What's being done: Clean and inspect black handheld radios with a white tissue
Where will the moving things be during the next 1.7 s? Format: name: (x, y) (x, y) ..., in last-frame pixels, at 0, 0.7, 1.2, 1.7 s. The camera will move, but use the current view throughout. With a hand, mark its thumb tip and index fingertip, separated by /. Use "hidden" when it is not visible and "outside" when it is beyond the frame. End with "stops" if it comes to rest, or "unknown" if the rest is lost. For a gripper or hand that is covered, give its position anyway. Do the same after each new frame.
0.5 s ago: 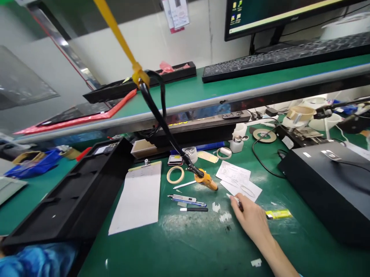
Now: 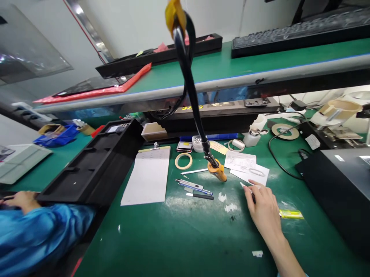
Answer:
slim white-tipped pen-like tool: (250, 194) (261, 203) stops
right hand: (244, 189)/(243, 192) (228, 195)/(225, 190) (227, 195)/(227, 192) (218, 196)/(226, 192)

